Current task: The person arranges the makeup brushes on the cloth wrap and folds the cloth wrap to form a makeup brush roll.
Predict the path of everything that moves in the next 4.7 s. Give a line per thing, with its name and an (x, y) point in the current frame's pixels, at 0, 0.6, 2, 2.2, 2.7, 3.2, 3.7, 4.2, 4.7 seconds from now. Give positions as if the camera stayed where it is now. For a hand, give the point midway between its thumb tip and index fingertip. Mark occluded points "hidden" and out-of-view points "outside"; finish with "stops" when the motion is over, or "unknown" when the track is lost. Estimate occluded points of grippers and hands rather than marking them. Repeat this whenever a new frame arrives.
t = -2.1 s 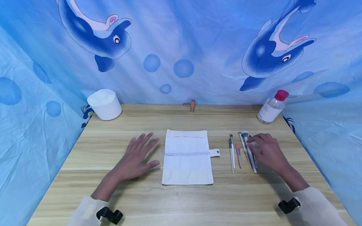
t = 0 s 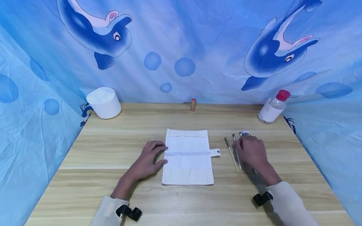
wide flat brush with silver handle: hidden (255, 152) (237, 128) (231, 126) (220, 123) (205, 122) (194, 126) (182, 124) (174, 131)
small white brush with brown bristles: (237, 151) (230, 150) stops
right hand: (236, 146) (253, 151) (235, 122) (229, 119) (219, 116) (206, 116) (195, 118) (182, 117) (172, 123)

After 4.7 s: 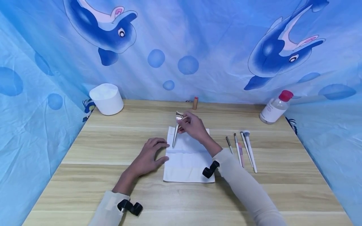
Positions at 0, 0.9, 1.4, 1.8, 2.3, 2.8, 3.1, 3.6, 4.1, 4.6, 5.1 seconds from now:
wide flat brush with silver handle: (176, 129) (173, 142) (172, 150) (172, 154) stops
large fluffy brush with white handle: (251, 151) (251, 151) (251, 151) (251, 151) (251, 151) (251, 151) (251, 151) (251, 151) (251, 152) (252, 152) (254, 141)
right hand: (175, 120) (170, 130) (170, 139) (170, 145) (171, 141) (195, 127) (217, 125) (244, 132) (247, 143) (247, 144) (250, 131)

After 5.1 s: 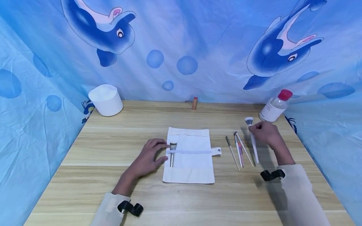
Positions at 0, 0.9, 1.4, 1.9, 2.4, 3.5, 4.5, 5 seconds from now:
large fluffy brush with white handle: (253, 141) (223, 124) (205, 125) (191, 127) (185, 129) (182, 144) (181, 150) (182, 151)
right hand: (249, 130) (221, 112) (202, 112) (190, 116) (183, 119) (178, 133) (178, 144) (183, 141)

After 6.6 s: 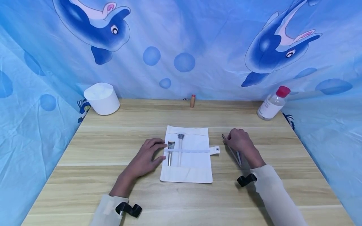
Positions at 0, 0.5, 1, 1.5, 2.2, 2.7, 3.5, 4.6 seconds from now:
slim cream brush with dark ferrule: (231, 151) (228, 142) (213, 130) (196, 128) (189, 142) (188, 145) (187, 151) (187, 153)
right hand: (224, 145) (224, 135) (209, 120) (195, 118) (186, 132) (185, 134) (184, 141) (202, 133)

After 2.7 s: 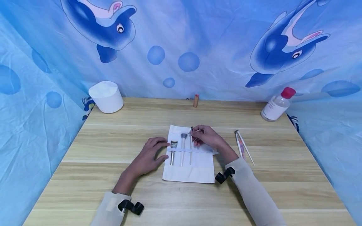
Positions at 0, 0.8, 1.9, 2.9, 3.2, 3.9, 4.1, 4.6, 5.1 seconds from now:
slim cream brush with dark ferrule: (191, 145) (191, 151) stops
small white brush with brown bristles: (239, 146) (239, 146) hidden (240, 149) (238, 148) (233, 131) (226, 126) (207, 127) (203, 132)
right hand: (188, 134) (188, 141) (206, 133) (234, 139) (231, 139) (230, 119) (224, 115) (207, 117) (202, 123)

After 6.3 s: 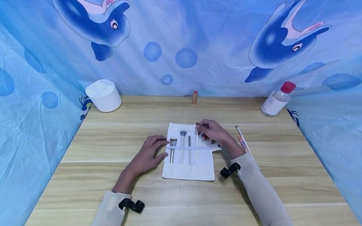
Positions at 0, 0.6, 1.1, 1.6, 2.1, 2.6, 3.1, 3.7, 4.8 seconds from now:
small white brush with brown bristles: (197, 143) (197, 149) stops
long thin white brush with gray tip: (245, 143) (245, 143) (245, 143) (245, 143) (245, 144) (247, 144) (243, 131) (219, 124) (202, 142)
right hand: (194, 129) (196, 138) (198, 137) (232, 125) (238, 134) (240, 136) (241, 119) (217, 108) (201, 127)

